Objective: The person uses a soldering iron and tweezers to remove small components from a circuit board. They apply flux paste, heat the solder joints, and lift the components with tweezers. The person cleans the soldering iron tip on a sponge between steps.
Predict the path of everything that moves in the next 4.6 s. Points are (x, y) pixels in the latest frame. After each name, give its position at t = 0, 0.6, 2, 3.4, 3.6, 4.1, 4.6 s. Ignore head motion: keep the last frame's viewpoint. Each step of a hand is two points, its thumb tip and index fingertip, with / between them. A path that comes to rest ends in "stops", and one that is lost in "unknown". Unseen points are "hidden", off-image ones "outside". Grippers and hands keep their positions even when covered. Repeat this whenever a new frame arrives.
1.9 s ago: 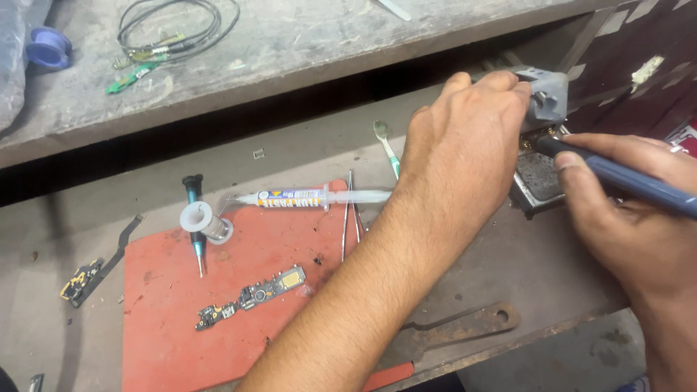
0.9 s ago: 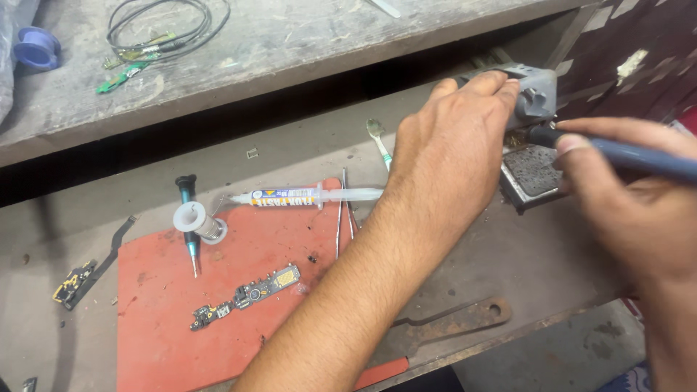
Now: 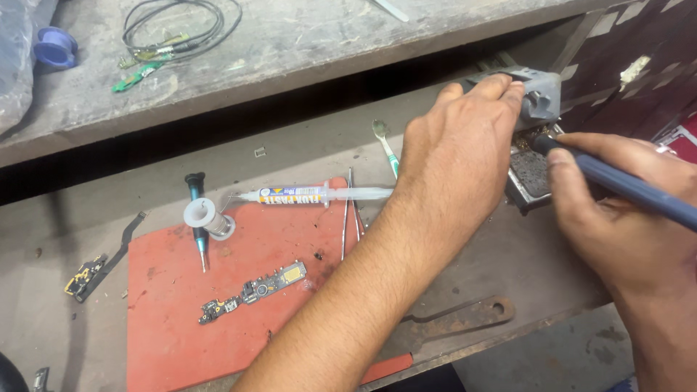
blue-handled soldering iron: (612, 179) (614, 175) (634, 170) (359, 240) (372, 250) (385, 277) (397, 273)
left hand: (490, 133)/(513, 81) (488, 131)/(509, 85) (480, 113)/(504, 95) (143, 232)/(165, 206) (160, 253)/(170, 219) (171, 271)/(177, 235) (240, 311)/(253, 281)
right hand: (562, 147)/(566, 134) (558, 140)/(566, 123) (679, 186)/(637, 178) (325, 233)/(313, 224) (336, 253)/(328, 232) (348, 279)/(335, 262) (367, 272)/(350, 256)

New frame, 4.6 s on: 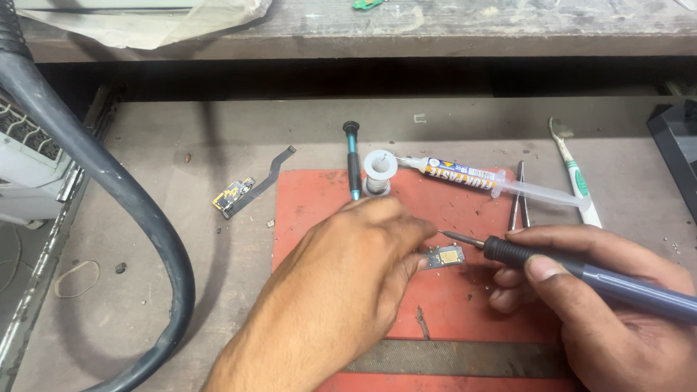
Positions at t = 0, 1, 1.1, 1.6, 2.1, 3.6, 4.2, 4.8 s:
blue-handled soldering iron: (588, 277) (578, 300) (579, 302) (578, 303) (572, 295) stops
left hand: (417, 263)/(429, 236) (410, 269)/(403, 268) (409, 270)/(400, 269) (403, 264)/(401, 258) (404, 263)/(415, 249) (402, 264)/(413, 251) stops
right hand: (543, 265)/(517, 243) (519, 291)/(509, 270) (512, 291)/(506, 268) (506, 296)/(501, 265) (499, 293)/(497, 268) stops

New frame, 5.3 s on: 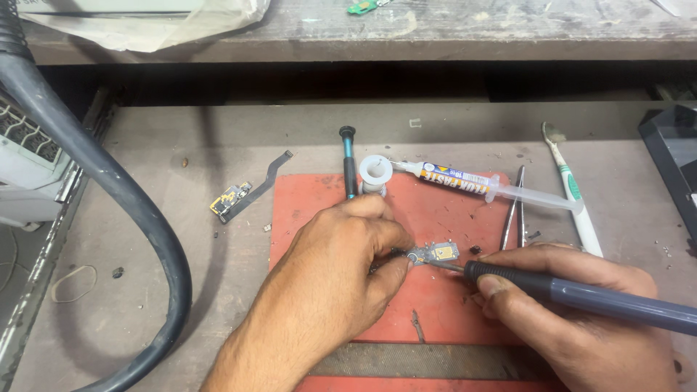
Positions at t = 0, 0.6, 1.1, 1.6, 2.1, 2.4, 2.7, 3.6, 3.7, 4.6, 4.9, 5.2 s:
blue-handled soldering iron: (564, 293) (615, 272) (669, 267) (671, 268) (629, 281) (600, 286) (587, 290) (578, 290) stops
flux paste syringe: (478, 185) (478, 185) (518, 190) (560, 113) (373, 148) (348, 183) (357, 190) (369, 190) stops
left hand: (401, 265)/(404, 254) (433, 223)/(443, 206) (478, 179)/(484, 191) (529, 131)/(563, 79) (387, 186)/(300, 27) (363, 210)/(187, 72) (372, 218)/(238, 91) (387, 210)/(270, 108) (386, 211)/(270, 111) (388, 212)/(277, 112) stops
right hand: (495, 287)/(492, 269) (556, 257)/(544, 243) (589, 239)/(575, 224) (593, 245)/(577, 227) (556, 260)/(543, 245) (527, 272)/(523, 252) (513, 277)/(511, 259) (504, 284)/(504, 264) stops

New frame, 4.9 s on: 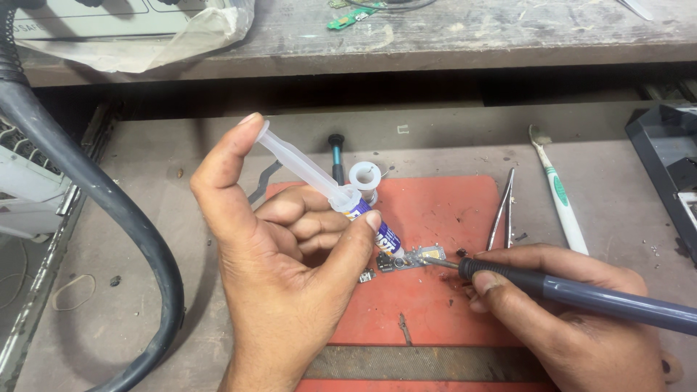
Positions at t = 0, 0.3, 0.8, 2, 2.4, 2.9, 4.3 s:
blue-handled soldering iron: (561, 290) (562, 289) (562, 289) (640, 295) (631, 278) outside outside
flux paste syringe: (347, 200) (348, 200) (347, 200) (470, 158) (470, 196) (434, 184) (434, 184)
left hand: (365, 219)/(255, 125) (366, 220)/(255, 128) (365, 220)/(254, 129) (454, 167)/(484, 125) (428, 199)/(459, 183) (647, 197)/(653, 179) outside
right hand: (487, 281)/(487, 264) (488, 281)/(488, 264) (488, 282)/(488, 266) (569, 274)/(551, 253) (562, 253)/(554, 237) outside outside

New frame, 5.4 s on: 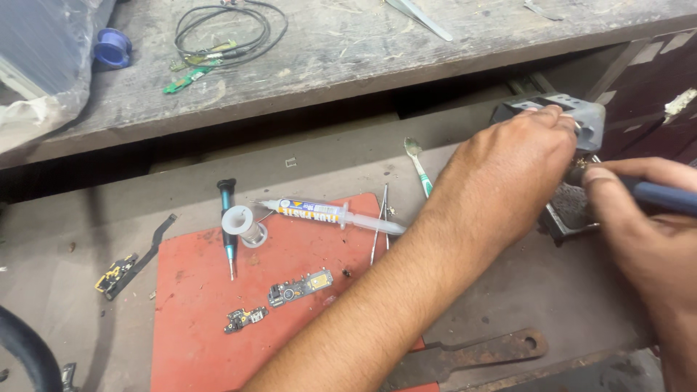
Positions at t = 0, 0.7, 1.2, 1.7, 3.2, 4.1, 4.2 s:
blue-handled soldering iron: (648, 193) (646, 201) (640, 194) (652, 191) (536, 257) (513, 280) (500, 290)
metal tweezers: (382, 221) (382, 221) (382, 221) (382, 221) (382, 221) (309, 248) (291, 233)
left hand: (540, 155)/(552, 145) (537, 154)/(552, 135) (540, 153)/(551, 136) (528, 153)/(554, 124) (337, 272)/(335, 280) (265, 284)/(272, 280) (241, 280)/(248, 277)
right hand: (595, 171)/(593, 166) (598, 170)/(595, 174) (594, 171)/(594, 169) (671, 188)/(648, 192) (512, 258)/(510, 251) (472, 277)/(460, 269) (449, 286)/(439, 272)

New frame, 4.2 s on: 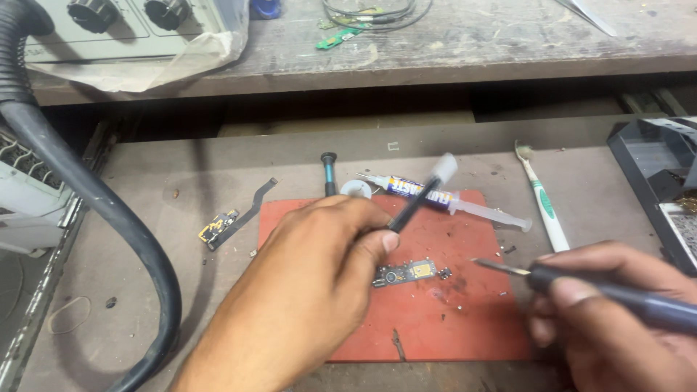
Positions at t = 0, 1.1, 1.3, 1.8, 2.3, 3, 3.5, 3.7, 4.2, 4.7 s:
blue-handled soldering iron: (632, 303) (540, 313) stops
metal tweezers: (416, 203) (347, 258) stops
left hand: (386, 235)/(383, 235) (362, 275)/(362, 268) stops
right hand: (566, 289)/(551, 274) (472, 313)/(471, 289) stops

